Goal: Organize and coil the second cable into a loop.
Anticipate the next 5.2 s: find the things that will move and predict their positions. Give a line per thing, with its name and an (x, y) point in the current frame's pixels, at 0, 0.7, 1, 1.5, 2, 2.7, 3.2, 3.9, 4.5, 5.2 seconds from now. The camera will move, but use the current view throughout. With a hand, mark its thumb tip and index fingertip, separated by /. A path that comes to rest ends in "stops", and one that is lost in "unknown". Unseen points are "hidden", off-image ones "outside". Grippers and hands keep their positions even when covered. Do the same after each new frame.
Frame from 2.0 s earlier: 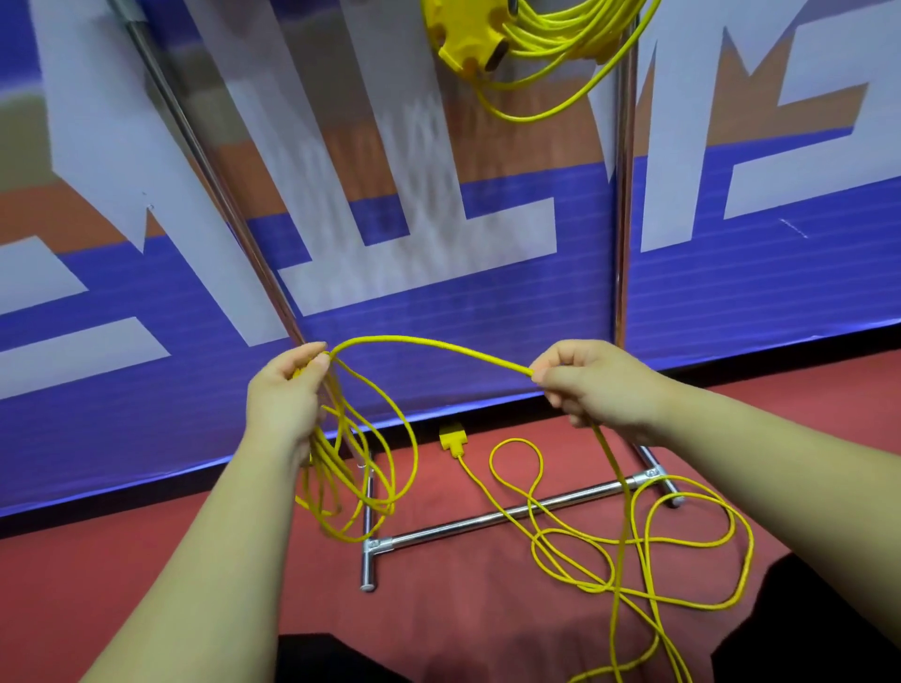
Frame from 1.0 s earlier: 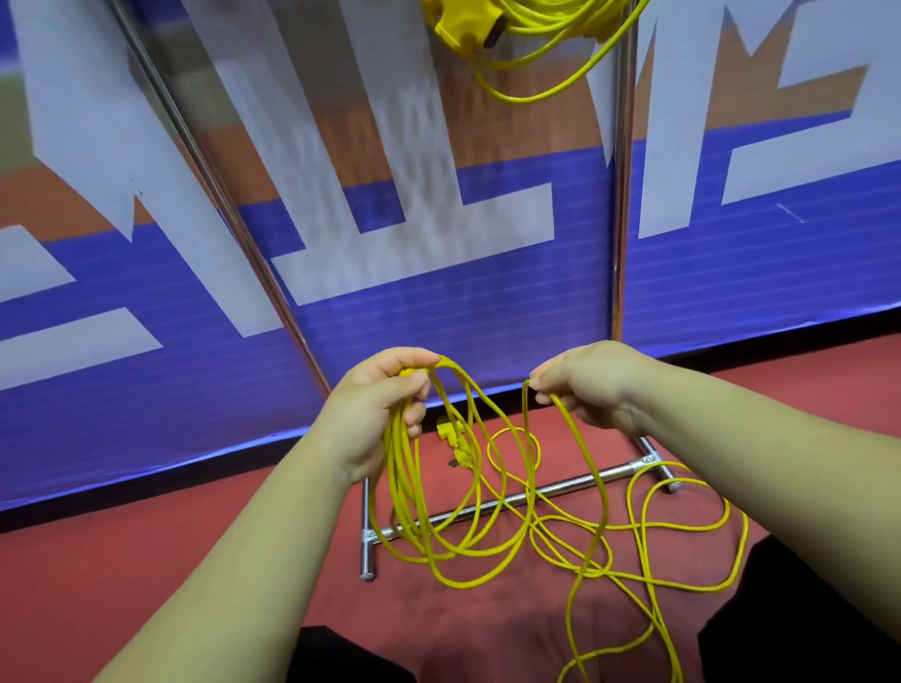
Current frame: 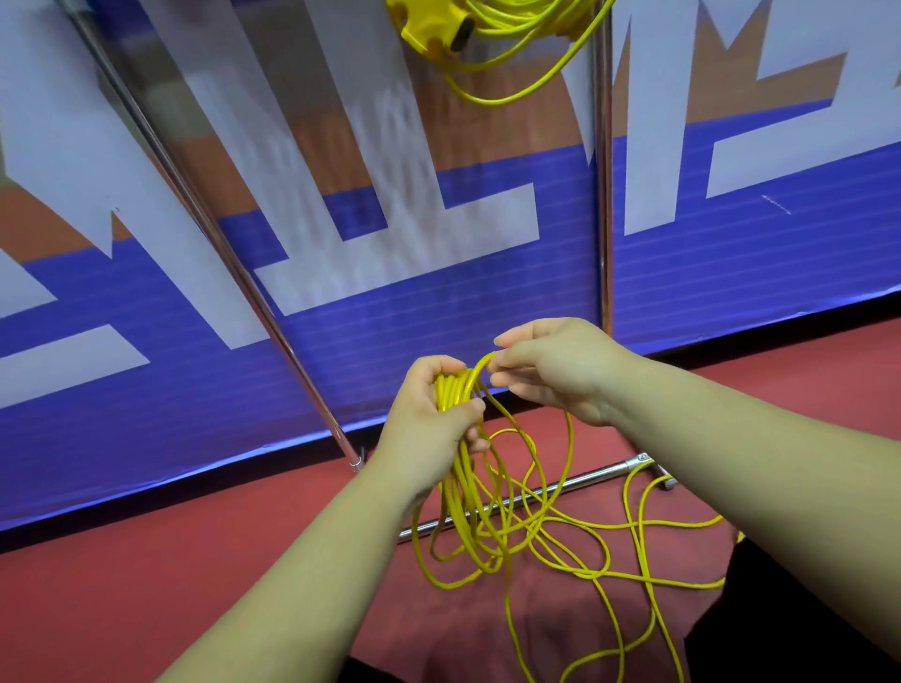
yellow extension cable: (479, 486) (400, 459) (374, 457) (417, 476) (437, 469) (451, 479) (455, 422) (455, 419) (444, 441) (448, 438)
left hand: (478, 403)/(466, 372) (348, 350)/(328, 323) (302, 353)/(285, 331) (376, 398)/(379, 384) (379, 398)/(388, 356) (372, 375)/(375, 333) (359, 409)/(361, 359) (383, 429)/(390, 363) (373, 345)/(395, 308) (364, 346)/(378, 304)
right hand: (497, 356)/(496, 345) (430, 473)/(430, 443) (425, 468)/(426, 440) (430, 442)/(432, 352) (434, 393)/(418, 340) (489, 382)/(471, 334) (535, 306)/(522, 275) (496, 304)/(480, 272) (458, 353)/(437, 308) (502, 343)/(485, 307)

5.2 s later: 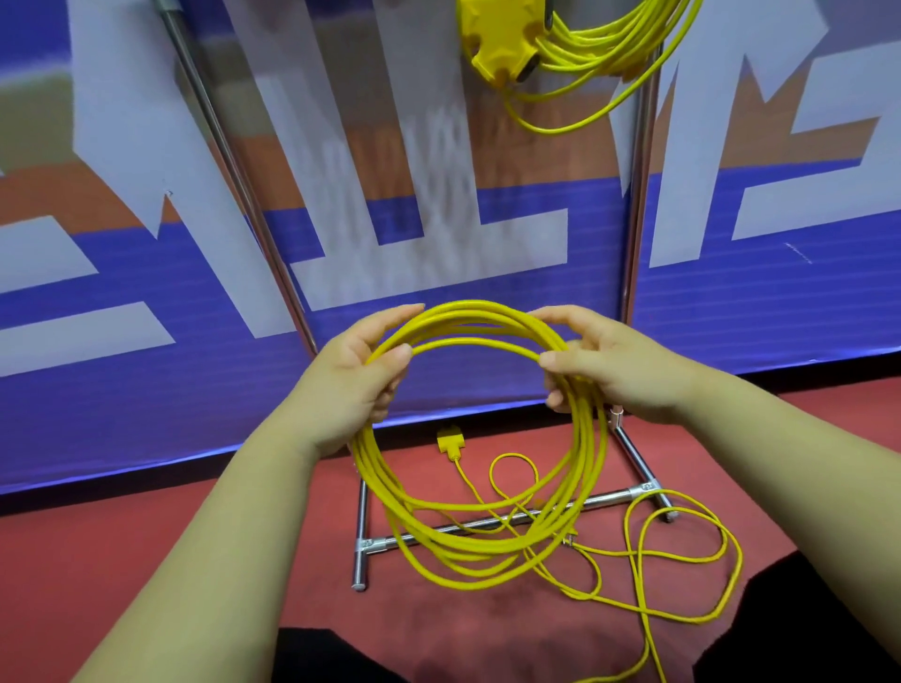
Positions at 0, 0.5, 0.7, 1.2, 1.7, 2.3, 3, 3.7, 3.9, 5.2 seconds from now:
yellow extension cable: (479, 444) (478, 467) (493, 446) (483, 458) (502, 427) (491, 443) (493, 447) (507, 448) (497, 476) (514, 407)
left hand: (406, 347)/(424, 308) (451, 378)/(449, 331) (444, 409)/(449, 345) (431, 345)/(457, 323) (444, 412)/(452, 339) (451, 351)/(464, 317) (431, 340)/(450, 322) (436, 357)/(441, 314) (458, 373)/(458, 336) (386, 322)/(389, 300)
right hand: (539, 358)/(524, 321) (483, 373)/(471, 340) (514, 312)/(497, 298) (519, 374)/(515, 336) (535, 310)/(522, 293) (519, 363)/(540, 335) (557, 384)/(573, 335) (575, 379)/(592, 344) (537, 383)/(553, 333) (615, 328)/(618, 317)

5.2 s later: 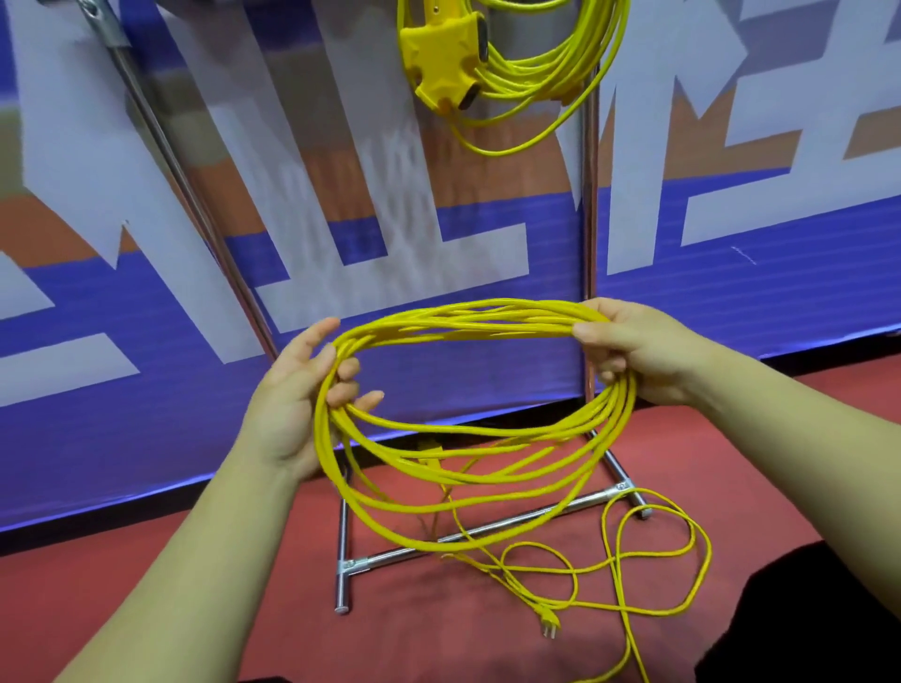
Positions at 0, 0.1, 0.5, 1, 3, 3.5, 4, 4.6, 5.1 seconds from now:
yellow extension cable: (473, 420) (470, 408) (474, 425) (432, 425) (360, 441) (372, 440) (377, 429) (398, 461) (476, 508)
left hand: (344, 344)/(347, 322) (325, 333)/(332, 316) (370, 386)/(384, 333) (332, 340)/(340, 324) unknown
right hand: (564, 338)/(568, 326) (561, 364)/(541, 345) (583, 348)/(565, 316) (526, 369)/(544, 336) (517, 494)/(523, 504) (548, 441)/(551, 440) (591, 356)/(587, 355) (505, 443)/(497, 442) (478, 405)/(493, 406)

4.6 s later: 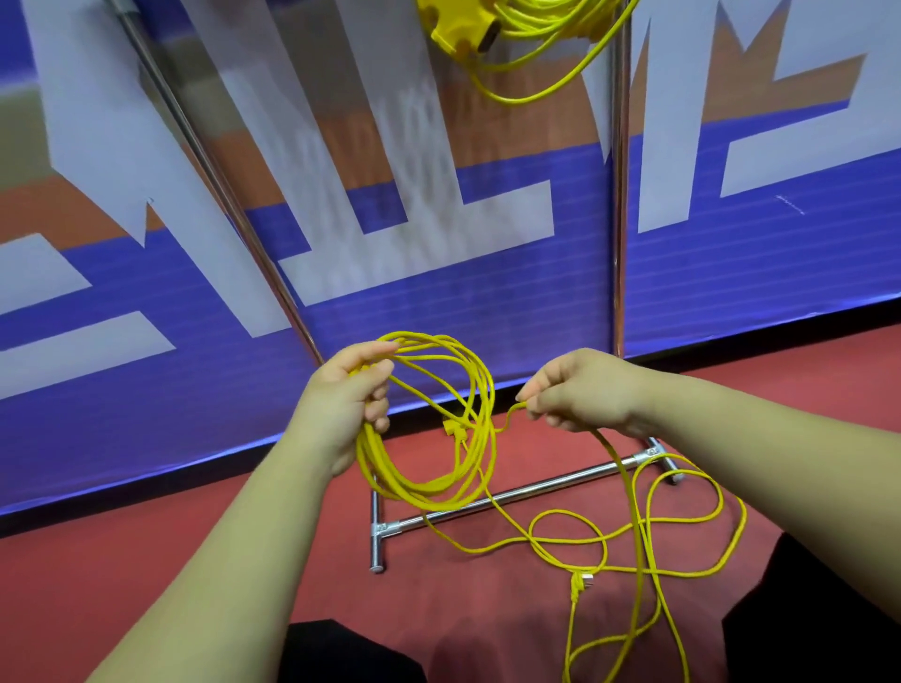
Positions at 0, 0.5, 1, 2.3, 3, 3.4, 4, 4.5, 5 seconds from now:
yellow extension cable: (427, 425) (506, 469) (404, 390) (480, 463) (479, 473) (415, 414) (446, 421) (486, 439) (499, 371)
left hand: (389, 367)/(400, 350) (507, 398)/(517, 378) (369, 328)/(372, 322) (461, 392)/(472, 362) (455, 364)/(449, 347) (382, 335)/(385, 309) (440, 359)/(436, 340) (434, 364)/(441, 337) (437, 389)/(432, 344)
right hand: (534, 405)/(525, 405) (506, 366)/(521, 367) (556, 376)/(554, 373) (517, 352)/(506, 340) (484, 397)/(471, 379) (538, 455)/(533, 435) (485, 420)/(515, 304) (488, 383)/(467, 333) (520, 288)/(508, 269)

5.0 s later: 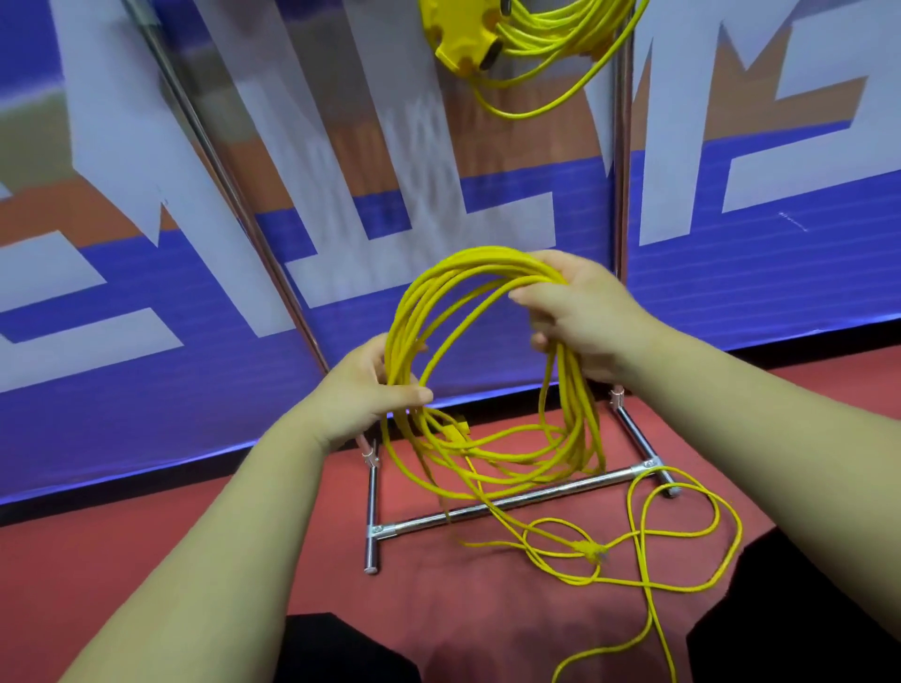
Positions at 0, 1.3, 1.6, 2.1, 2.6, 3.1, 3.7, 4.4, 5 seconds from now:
yellow extension cable: (490, 377) (477, 436) (475, 487) (471, 435) (477, 425) (457, 426) (327, 372) (379, 428) (483, 440)
left hand: (429, 393)/(427, 349) (426, 374)/(417, 349) (450, 383)/(437, 347) (415, 363)/(411, 338) (442, 404)/(453, 340) (384, 316)/(400, 279) (240, 303)/(239, 279) (362, 371)/(375, 365) (498, 393)/(501, 382)
right hand: (512, 297)/(501, 279) (544, 392)/(532, 357) (486, 372)/(477, 333) (539, 389)/(532, 356) (514, 312)/(511, 291) (512, 322)/(498, 296) (444, 496)/(454, 454) (464, 415)/(458, 404) (487, 366)/(499, 352)

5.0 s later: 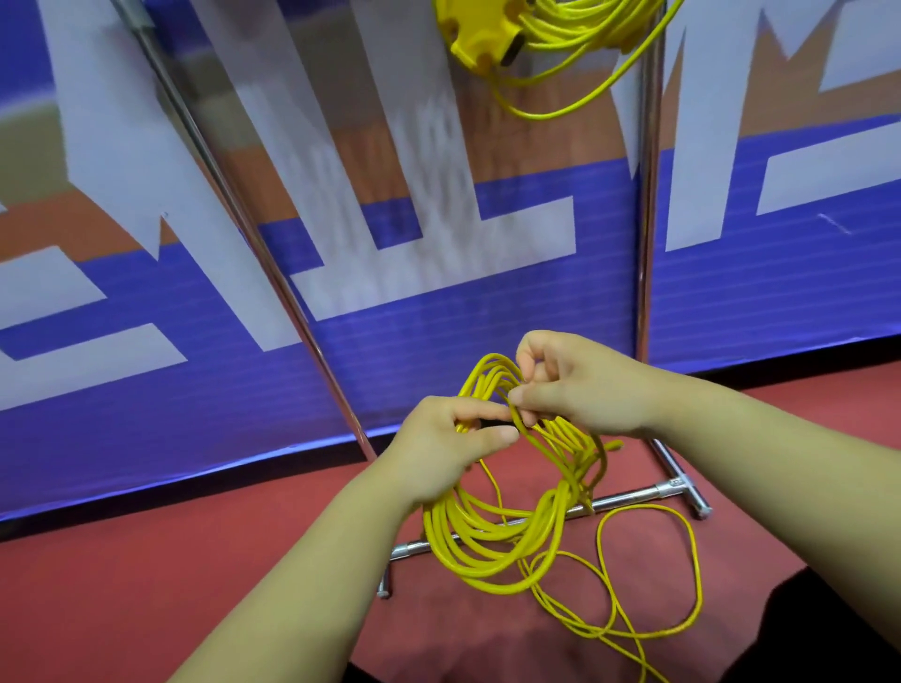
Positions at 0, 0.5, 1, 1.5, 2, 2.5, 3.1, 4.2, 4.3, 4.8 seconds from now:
yellow extension cable: (507, 479) (501, 444) (365, 453) (445, 469) (500, 516) (535, 494) (448, 441) (423, 436) (391, 439) (481, 494)
left hand: (523, 426)/(525, 412) (496, 401)/(500, 400) (343, 404)/(354, 397) (409, 393)/(430, 373) (503, 439)/(513, 426) (543, 431)/(520, 390) (407, 349)/(388, 308) (363, 354)/(365, 355) (370, 364)/(365, 358) (486, 416)/(491, 386)
right hand: (510, 395)/(524, 380) (562, 385)/(577, 368) (656, 412)/(648, 406) (620, 381)/(609, 373) (578, 393)/(567, 381) (520, 359)/(525, 356) (493, 471)/(492, 453) (545, 393)/(547, 397) (559, 386)/(561, 395) (509, 405)/(513, 415)

